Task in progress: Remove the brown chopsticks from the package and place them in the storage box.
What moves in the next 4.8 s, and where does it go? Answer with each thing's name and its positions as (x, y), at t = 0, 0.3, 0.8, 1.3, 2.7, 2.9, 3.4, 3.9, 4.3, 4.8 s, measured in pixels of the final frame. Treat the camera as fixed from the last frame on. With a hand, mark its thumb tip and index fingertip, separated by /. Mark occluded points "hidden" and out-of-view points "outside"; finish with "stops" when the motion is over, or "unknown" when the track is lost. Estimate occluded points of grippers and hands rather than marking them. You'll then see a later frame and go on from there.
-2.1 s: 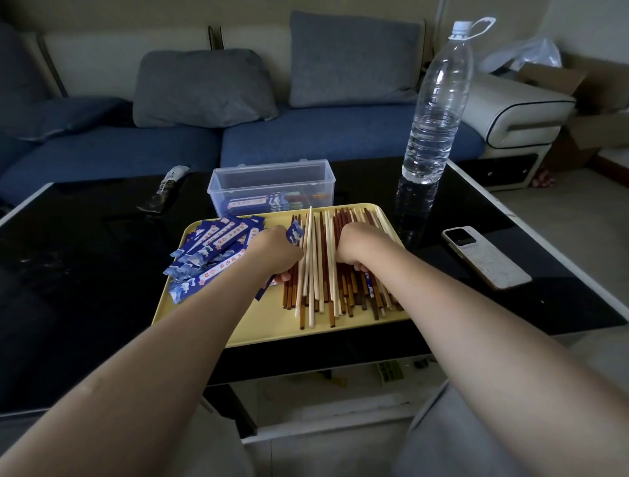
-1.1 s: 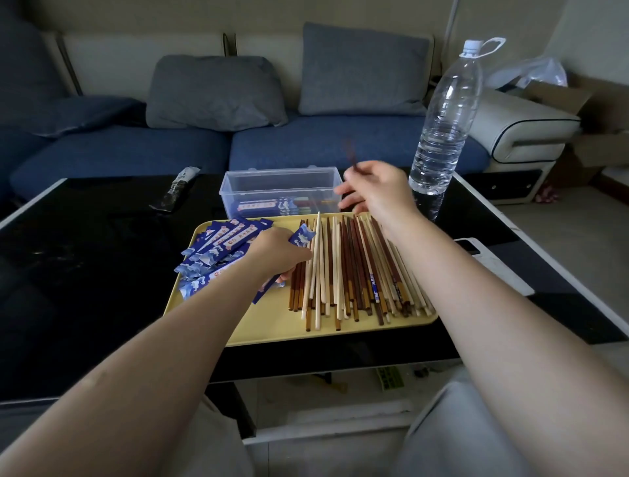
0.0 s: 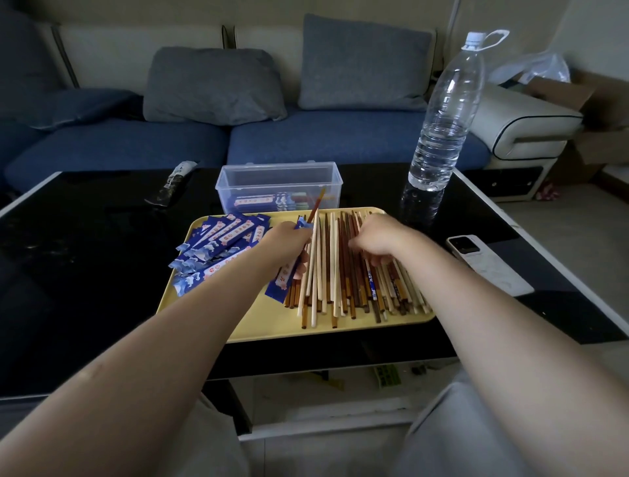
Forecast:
blue paper chopstick sleeve: (288, 264) (301, 272) (297, 277) (290, 265) (290, 256) (290, 257) (289, 259) (235, 206) (267, 165) (269, 184)
brown chopstick with gold end: (304, 233) (311, 238) (305, 244) (297, 236) (314, 234) (314, 235) (316, 234) (275, 199) (298, 164) (291, 182)
brown chopstick with gold end: hidden hidden hidden (350, 227) (381, 180) (369, 190) (336, 221) (275, 196) (298, 161) (291, 180)
left hand: (312, 230)/(307, 244) (317, 240)/(302, 243) (313, 243)/(297, 248) (301, 231)/(297, 236) (305, 224)/(310, 240) (305, 223)/(310, 240) (308, 225)/(312, 243) (275, 192)/(273, 195) (263, 170)/(255, 149) (273, 209)/(265, 177)
right hand: (349, 240)/(359, 250) (339, 255)/(347, 255) (339, 250)/(348, 251) (346, 213)/(346, 201) (400, 163)/(382, 173) (385, 172)/(369, 183) (361, 196)/(386, 178) (336, 184)/(331, 181) (343, 160)/(342, 161) (332, 168)/(332, 170)

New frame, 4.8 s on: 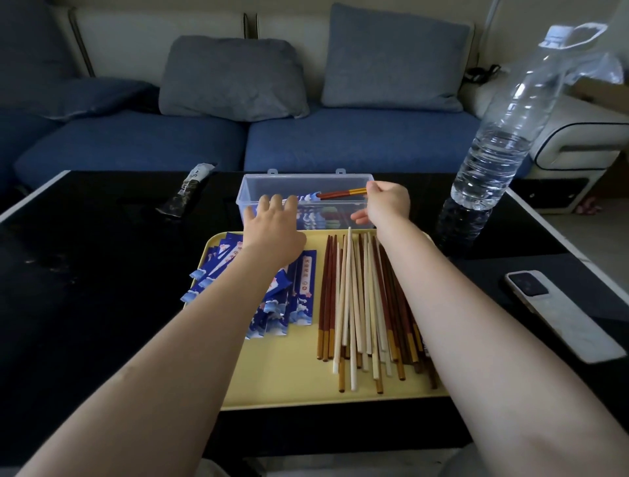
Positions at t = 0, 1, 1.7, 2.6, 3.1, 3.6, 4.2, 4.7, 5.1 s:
blue paper chopstick sleeve: (298, 200) (288, 215) stops
blue paper chopstick sleeve: hidden hidden (314, 293) (307, 221) (336, 241) (296, 250) (320, 247) (282, 293) (272, 304)
brown chopstick with gold end: hidden (324, 297) (325, 299) (398, 220) (373, 233) (419, 204) (363, 227) (306, 257) (294, 270)
left hand: (301, 229)/(293, 192) (282, 278)/(278, 258) (311, 244)/(313, 241) (278, 226)/(271, 240) (354, 244)/(341, 228) (309, 247)/(307, 234) (344, 250)/(332, 226) (312, 260)/(302, 264) (301, 272)/(292, 285)
right hand: (372, 184)/(370, 185) (365, 258)/(355, 269) (345, 304)/(314, 294) (379, 200)/(369, 223) (375, 213)/(369, 225) (423, 194)/(408, 202) (362, 209)/(363, 238) (339, 263)/(334, 261) (314, 306)/(325, 313)

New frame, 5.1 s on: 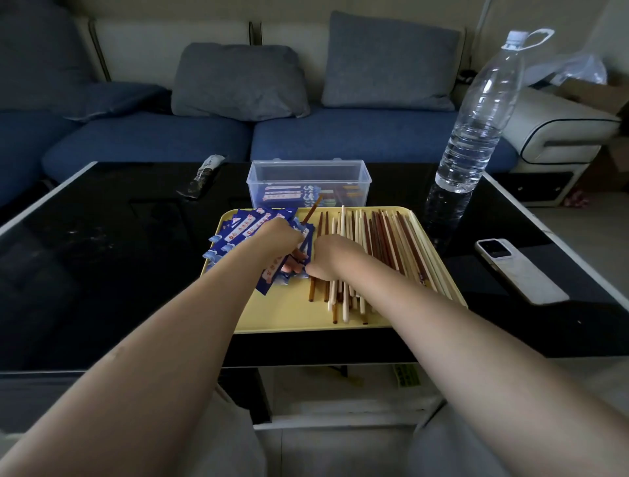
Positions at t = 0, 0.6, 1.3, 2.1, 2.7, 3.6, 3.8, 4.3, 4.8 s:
blue paper chopstick sleeve: (277, 261) (280, 259) (291, 264) (302, 264) (301, 243) (298, 170) (287, 180) (291, 192) (291, 192)
brown chopstick with gold end: (296, 233) (296, 228) (317, 231) (339, 233) (325, 227) (328, 171) (313, 177) hidden hidden
brown chopstick with gold end: (316, 258) (340, 239) (384, 178) (379, 199) (329, 221) (327, 168) (313, 175) hidden hidden
left hand: (301, 235)/(294, 246) (301, 227)/(299, 228) (319, 223)/(320, 234) (339, 225)/(340, 243) (324, 214)/(326, 228) (278, 210)/(280, 222) (276, 207)/(280, 219) (285, 208)/(284, 216) (292, 256)/(288, 236)
right hand: (312, 263)/(321, 267) (333, 238)/(339, 230) (401, 157)/(383, 174) (389, 183)/(398, 177) (376, 196)/(371, 191) (371, 170)/(373, 172) (357, 168)/(358, 172) (357, 172)/(361, 161) (333, 215)/(330, 219)

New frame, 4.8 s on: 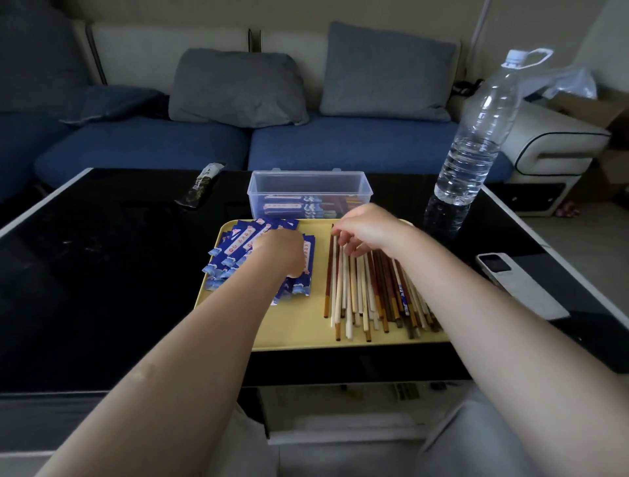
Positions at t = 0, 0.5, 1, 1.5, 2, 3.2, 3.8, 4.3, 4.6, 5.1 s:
blue paper chopstick sleeve: (284, 275) (330, 297) (319, 302) (321, 304) (317, 305) (314, 224) (277, 282) (277, 282) (284, 268) (294, 266)
brown chopstick with gold end: (329, 271) (329, 271) (329, 271) (329, 271) (329, 271) (329, 271) (331, 276) (333, 275) (352, 196) (395, 198)
left hand: (294, 269)/(290, 249) (298, 246)/(296, 237) (328, 281)/(321, 271) (331, 282)/(321, 271) (326, 293)/(317, 282) (308, 220)/(288, 176) (312, 257)/(294, 261) (314, 257)/(295, 261) (318, 251)/(307, 245) (327, 252)/(321, 248)
right hand: (336, 229)/(333, 233) (346, 241)/(341, 250) (345, 242)/(342, 251) (335, 258)/(332, 265) (342, 270)/(335, 264) (342, 230)/(343, 232) (345, 276)/(323, 283) (345, 275)/(332, 278) (347, 195)/(341, 194) (406, 187)/(398, 190)

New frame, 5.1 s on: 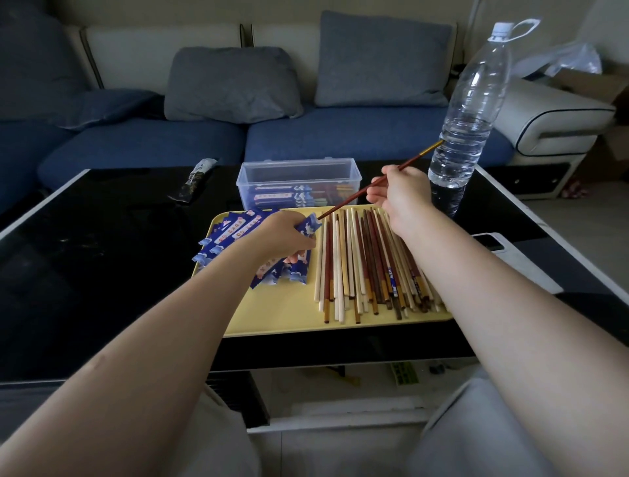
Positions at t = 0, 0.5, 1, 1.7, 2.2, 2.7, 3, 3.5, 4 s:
blue paper chopstick sleeve: (281, 253) (280, 254) (292, 260) (285, 267) (287, 269) (285, 269) (298, 270) (282, 260) (291, 253)
brown chopstick with gold end: (380, 180) (372, 181) (322, 221) (303, 241) (301, 246) (300, 246) (312, 246) (307, 223) (314, 229)
brown chopstick with gold end: hidden hidden hidden (327, 263) (328, 260) (327, 260) (350, 247) (369, 159) (375, 173)
left hand: (314, 237)/(307, 234) (321, 239)/(300, 237) (319, 196)/(322, 217) (303, 228)/(303, 242) (305, 247)/(301, 254) (309, 248)/(297, 256) (313, 246)/(315, 251) (308, 220)/(305, 230) (309, 212)/(314, 228)
right hand: (390, 168)/(382, 172) (386, 166)/(377, 169) (327, 203)/(348, 177) (320, 259)/(326, 258) (325, 253)/(329, 256) (318, 253)/(330, 249) (341, 230)/(350, 236) (360, 167)/(352, 175) (376, 167)/(368, 178)

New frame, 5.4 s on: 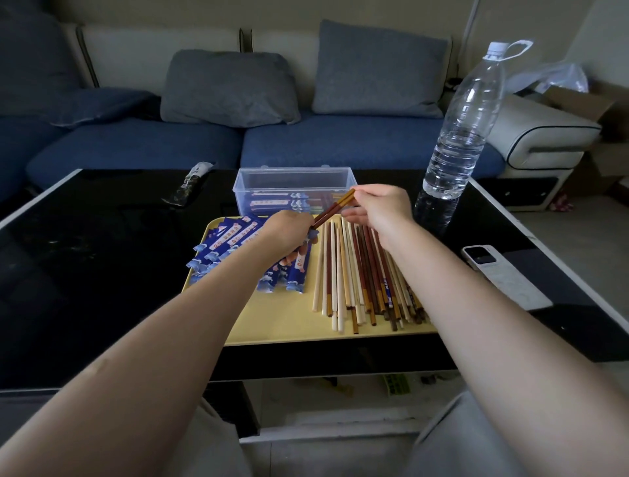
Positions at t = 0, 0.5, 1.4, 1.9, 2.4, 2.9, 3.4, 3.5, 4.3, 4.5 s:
blue paper chopstick sleeve: (285, 252) (267, 220) (278, 200) stops
brown chopstick with gold end: (311, 230) (303, 210) hidden hidden hidden hidden hidden hidden hidden hidden
brown chopstick with gold end: (313, 224) (303, 206) hidden hidden hidden hidden hidden hidden hidden hidden
blue paper chopstick sleeve: (300, 263) (300, 263) (300, 263) (299, 266) (305, 233) (333, 234) (315, 255) (314, 255) (300, 257) (298, 259)
brown chopstick with gold end: hidden hidden hidden hidden hidden hidden (364, 266) (364, 266) (390, 182) (394, 182)
left hand: (307, 223)/(311, 238) (300, 198)/(296, 207) (285, 231)/(281, 231) (306, 261)/(302, 254) (309, 223)/(307, 227) (343, 239)/(330, 236) (333, 250)/(316, 260) (332, 250)/(314, 260) (322, 254)/(316, 260) (320, 260)/(317, 265)
right hand: (359, 195)/(354, 190) (352, 195)/(351, 192) (354, 171)/(354, 168) (336, 234)/(329, 235) (310, 247)/(310, 226) (368, 206)/(361, 224) (365, 260)/(375, 247) (363, 260)/(375, 247) (401, 165)/(388, 178) (409, 168)/(394, 178)

